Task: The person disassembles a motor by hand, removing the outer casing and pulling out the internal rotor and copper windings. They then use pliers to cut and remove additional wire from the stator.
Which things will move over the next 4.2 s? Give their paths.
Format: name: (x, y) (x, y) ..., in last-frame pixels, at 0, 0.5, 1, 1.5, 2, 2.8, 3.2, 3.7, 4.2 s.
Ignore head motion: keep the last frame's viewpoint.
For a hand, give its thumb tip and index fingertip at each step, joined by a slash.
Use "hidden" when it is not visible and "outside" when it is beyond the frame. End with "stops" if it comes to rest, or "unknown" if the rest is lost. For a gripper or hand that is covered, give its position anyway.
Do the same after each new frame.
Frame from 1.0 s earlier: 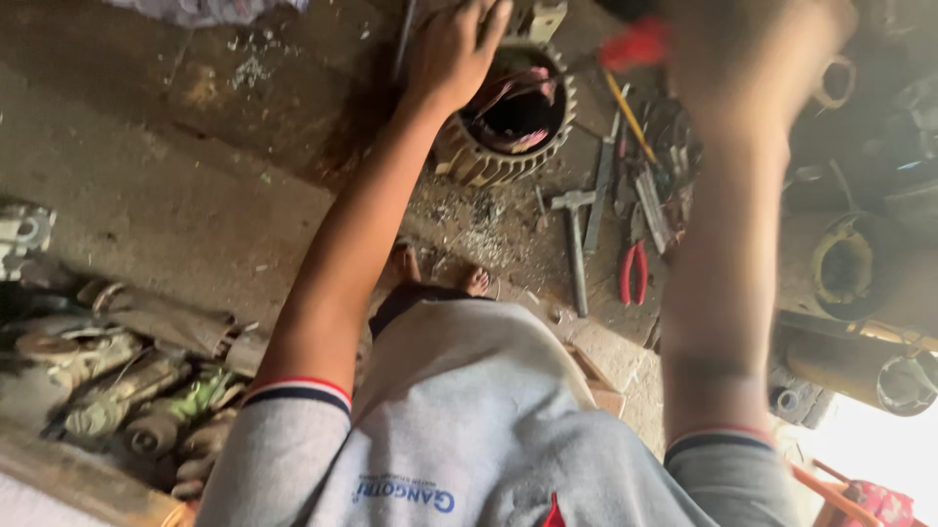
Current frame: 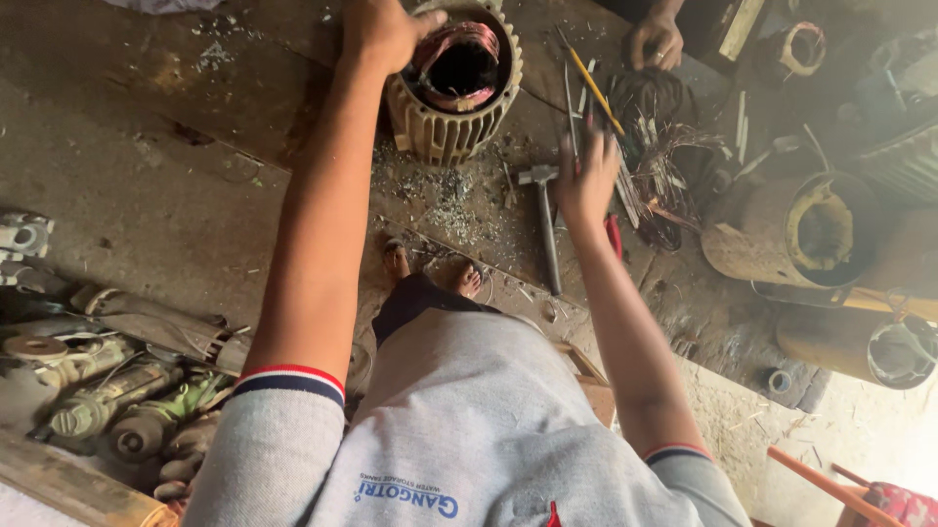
finned metal motor housing with copper windings: (453, 82) (457, 85) (466, 104) (496, 181) (497, 141) (482, 102) (474, 97) (479, 101) (476, 88)
right hand: (568, 140)/(586, 121) (505, 10)/(510, 26) (522, 70)/(524, 59) (575, 225)/(574, 198) (536, 186)/(572, 163) (506, 77)/(554, 44) (492, 61)/(550, 41) (524, 52)/(540, 51) (509, 58)/(542, 57)

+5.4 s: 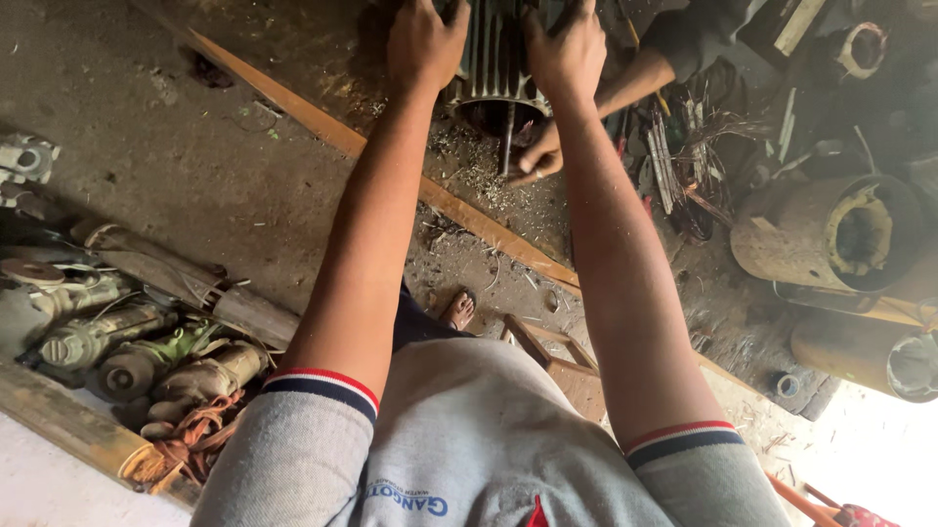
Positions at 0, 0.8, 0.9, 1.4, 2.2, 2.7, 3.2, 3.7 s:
left hand: outside (464, 7)/outside (464, 6)/outside (467, 9)/outside (467, 3)/(438, 1) stops

